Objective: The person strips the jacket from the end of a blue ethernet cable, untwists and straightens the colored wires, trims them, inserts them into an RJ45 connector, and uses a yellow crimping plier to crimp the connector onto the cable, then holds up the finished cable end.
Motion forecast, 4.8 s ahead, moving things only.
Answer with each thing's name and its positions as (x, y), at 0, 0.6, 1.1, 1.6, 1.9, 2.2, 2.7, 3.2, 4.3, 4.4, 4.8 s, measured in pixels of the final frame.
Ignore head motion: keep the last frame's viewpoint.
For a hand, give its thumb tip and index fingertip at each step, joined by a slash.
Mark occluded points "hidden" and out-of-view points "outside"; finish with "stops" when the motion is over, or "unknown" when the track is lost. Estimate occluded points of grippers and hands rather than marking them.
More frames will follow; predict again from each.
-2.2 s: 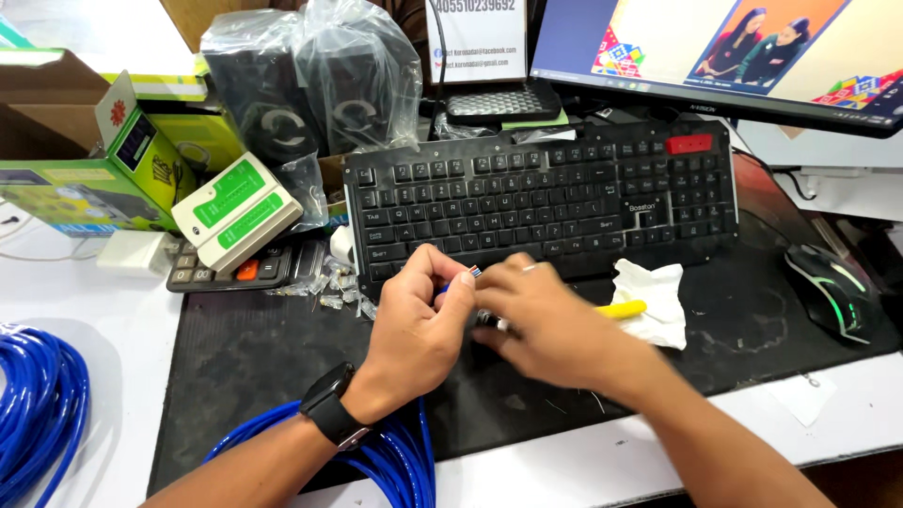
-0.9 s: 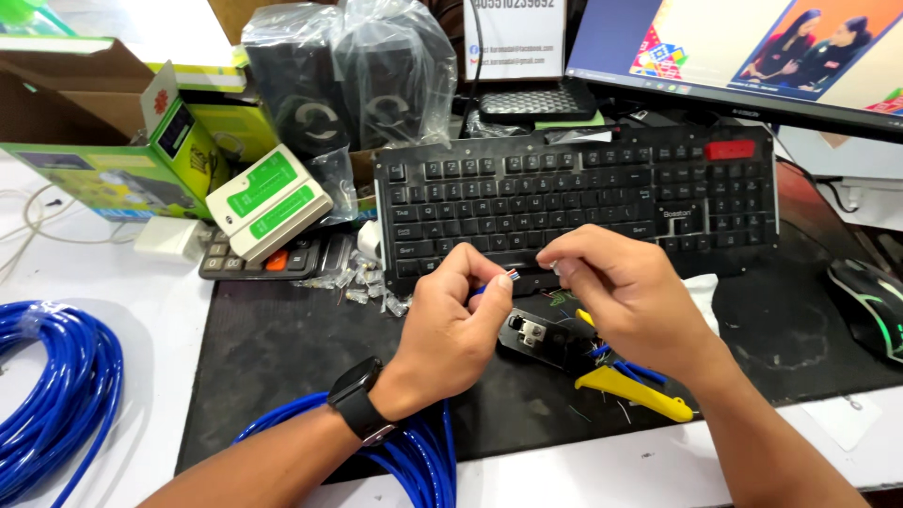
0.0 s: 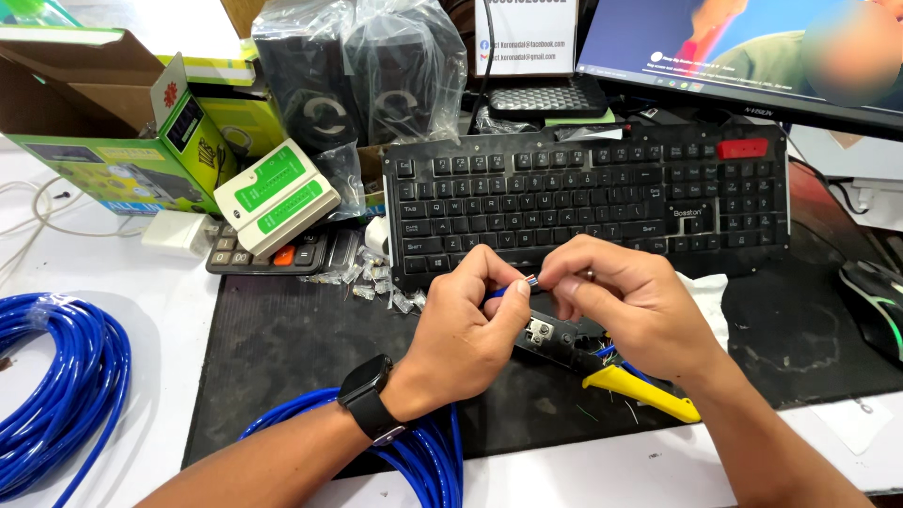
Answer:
clear RJ45 connector: hidden hidden (559, 286) (550, 274) (546, 274) (542, 278) stops
right hand: (564, 286)/(548, 288) (569, 286)/(541, 277) (572, 285)/(543, 279) (553, 283)/(539, 266) (562, 276)/(547, 263) (562, 279)/(546, 264) (565, 282)/(541, 265) (561, 289)/(541, 266) (564, 287)/(542, 267) (564, 286)/(542, 266) (564, 288)/(543, 275)

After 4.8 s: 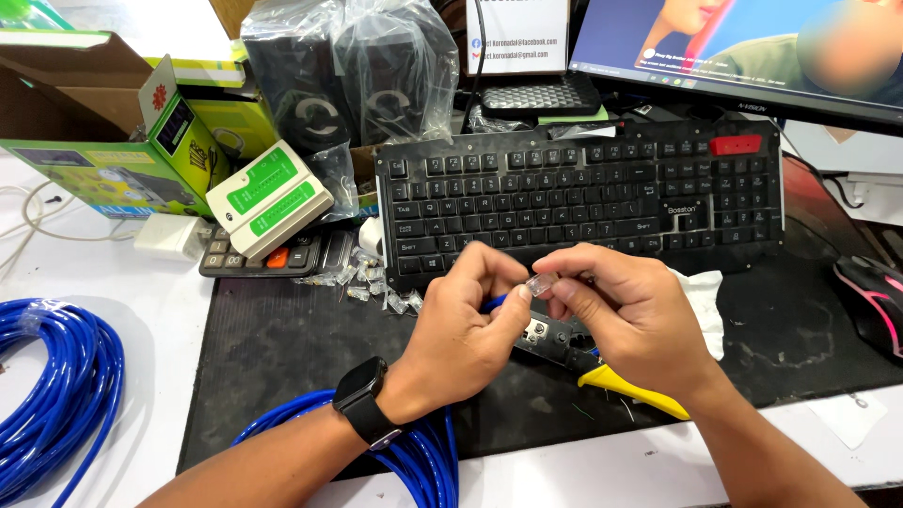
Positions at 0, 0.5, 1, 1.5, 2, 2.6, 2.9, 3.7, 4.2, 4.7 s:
clear RJ45 connector: (540, 284) (540, 290) (538, 296) (537, 296) (533, 293) (531, 291) (519, 278) (490, 246) (500, 249) (509, 254)
left hand: (527, 292)/(518, 286) (528, 301)/(510, 280) (529, 306)/(511, 288) (523, 307)/(511, 284) (522, 303)/(508, 281) (521, 298)/(516, 280) (526, 288)/(532, 276) (487, 257)/(488, 260) (491, 255)/(504, 253) (499, 265)/(508, 244)
right hand: (559, 287)/(538, 274) (557, 290)/(539, 279) (557, 295)/(537, 281) (559, 292)/(537, 276) (555, 294)/(534, 274) (552, 289)/(528, 272) (544, 287)/(521, 268) (486, 325)/(500, 316) (488, 315)/(476, 316) (503, 310)/(481, 315)

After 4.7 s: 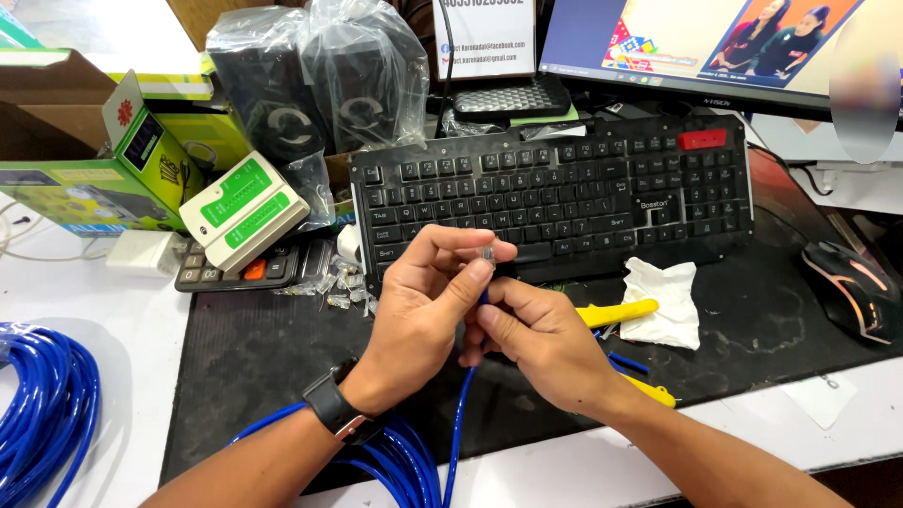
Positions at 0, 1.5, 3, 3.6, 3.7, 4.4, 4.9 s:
clear RJ45 connector: (488, 255) (504, 271) (504, 281) stops
left hand: (479, 266)/(486, 246) (499, 292)/(504, 259) (494, 297)/(504, 271) stops
right hand: (486, 311)/(464, 316) (525, 296)/(510, 318) (526, 307)/(511, 327) (525, 307)/(510, 327) (525, 307)/(510, 327) (526, 307)/(511, 327) (526, 310)/(500, 314)

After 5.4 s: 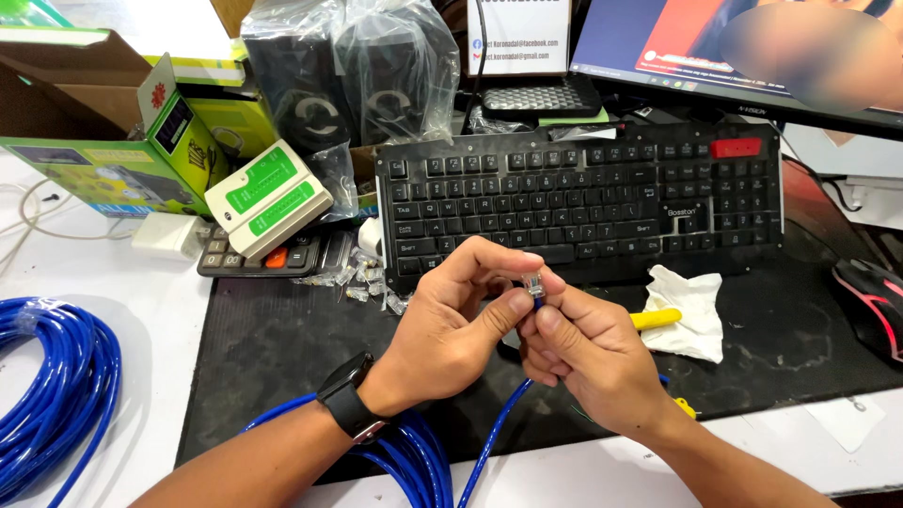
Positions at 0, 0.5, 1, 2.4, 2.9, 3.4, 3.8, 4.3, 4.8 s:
blue ethernet cable coil: (406, 449) (407, 449) (406, 449) (434, 418) (448, 425) (459, 432) (464, 437) (463, 433) (465, 430)
clear RJ45 connector: (532, 284) (531, 285) (531, 285) (489, 292) (479, 314) (489, 317) (486, 326) (481, 320) (481, 318)
left hand: (525, 302)/(537, 269) (525, 302)/(537, 269) (523, 303)/(536, 269) (474, 298)/(486, 286) (465, 333)/(466, 317) (464, 344)/(473, 326) (462, 353)/(470, 336) (456, 348)/(469, 328) (453, 340)/(460, 330)
right hand: (550, 311)/(522, 318) (549, 312)/(522, 320) (549, 312)/(524, 321) (512, 309)/(504, 299) (504, 335)/(500, 318) (515, 331)/(502, 316) (516, 345)/(503, 335) (503, 331)/(489, 323) (516, 328)/(504, 321)

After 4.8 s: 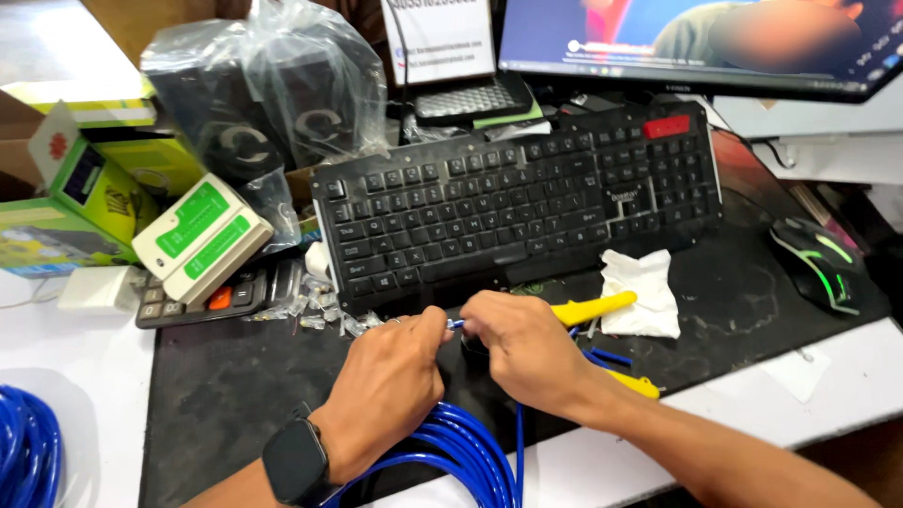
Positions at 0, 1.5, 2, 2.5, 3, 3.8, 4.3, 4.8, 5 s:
blue ethernet cable coil: (449, 440) (441, 439) (441, 437) (440, 442) (435, 438) (443, 449) (407, 455) (364, 418) (364, 412)
clear RJ45 connector: (450, 325) (436, 311) (439, 318) (443, 306) (448, 292) (511, 352) (471, 311) (320, 174) (314, 171)
yellow-handled crimping plier: (576, 336) (576, 336) (576, 336) (576, 336) (576, 336) (576, 336) (576, 336) (576, 336) (530, 365)
left hand: (425, 351)/(430, 341) (426, 328)/(429, 317) (421, 337)/(425, 329) (428, 354)/(433, 341) (458, 316)/(446, 293) (470, 359)/(512, 334) (466, 329)/(468, 308) (323, 187)/(325, 180) (320, 184)/(318, 179)
right hand: (486, 329)/(473, 325) (468, 314)/(454, 320) (461, 314)/(460, 332) (465, 328)/(456, 332) (468, 298)/(457, 317) (498, 334)/(479, 345) (494, 320)/(486, 288) (597, 407)/(554, 289) (589, 395)/(550, 299)

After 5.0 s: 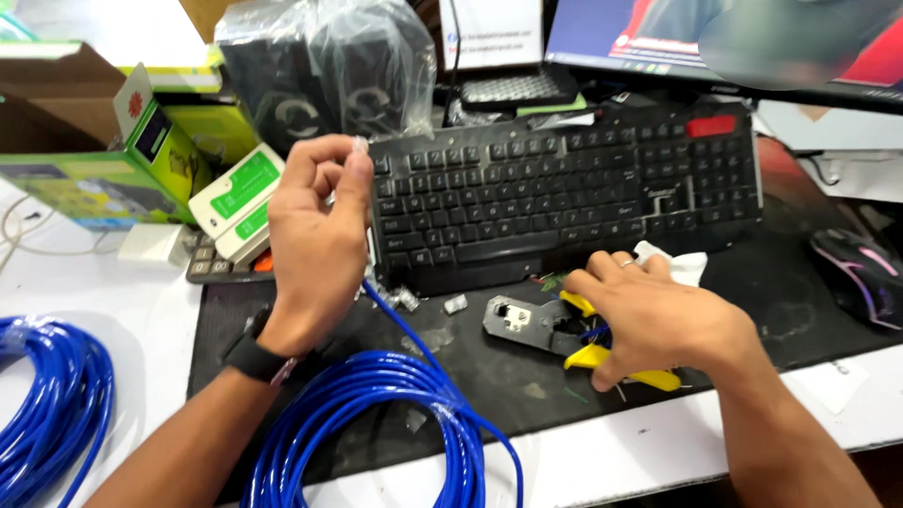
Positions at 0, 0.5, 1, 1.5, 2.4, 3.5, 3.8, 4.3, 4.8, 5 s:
blue ethernet cable coil: (388, 381) (400, 391) (393, 397) (394, 403) (405, 405) (402, 407) (394, 409) (392, 408) (396, 415) (395, 416)
clear RJ45 connector: (360, 145) (411, 167) (444, 191) hidden hidden hidden hidden hidden hidden hidden
yellow-handled crimping plier: (564, 332) (573, 287) (554, 254) (514, 277) (524, 282) (528, 279) (504, 290) (500, 291) (501, 273) (508, 267)
left hand: (364, 158)/(362, 154) (397, 195)/(416, 208) (433, 212)/(443, 239) (459, 250)/(476, 261) (419, 281)/(427, 284) (444, 250)/(450, 268) (450, 260)/(458, 253) (447, 262)/(466, 237) (446, 248)/(442, 237) (441, 249)/(438, 242)
right hand: (608, 390)/(575, 294) (585, 340)/(554, 242) (571, 320)/(554, 191) (548, 332)/(519, 247) (530, 349)/(473, 273) (522, 324)/(469, 269) (529, 326)/(499, 241) (526, 329)/(527, 216) (528, 312)/(540, 202) (532, 298)/(536, 199)

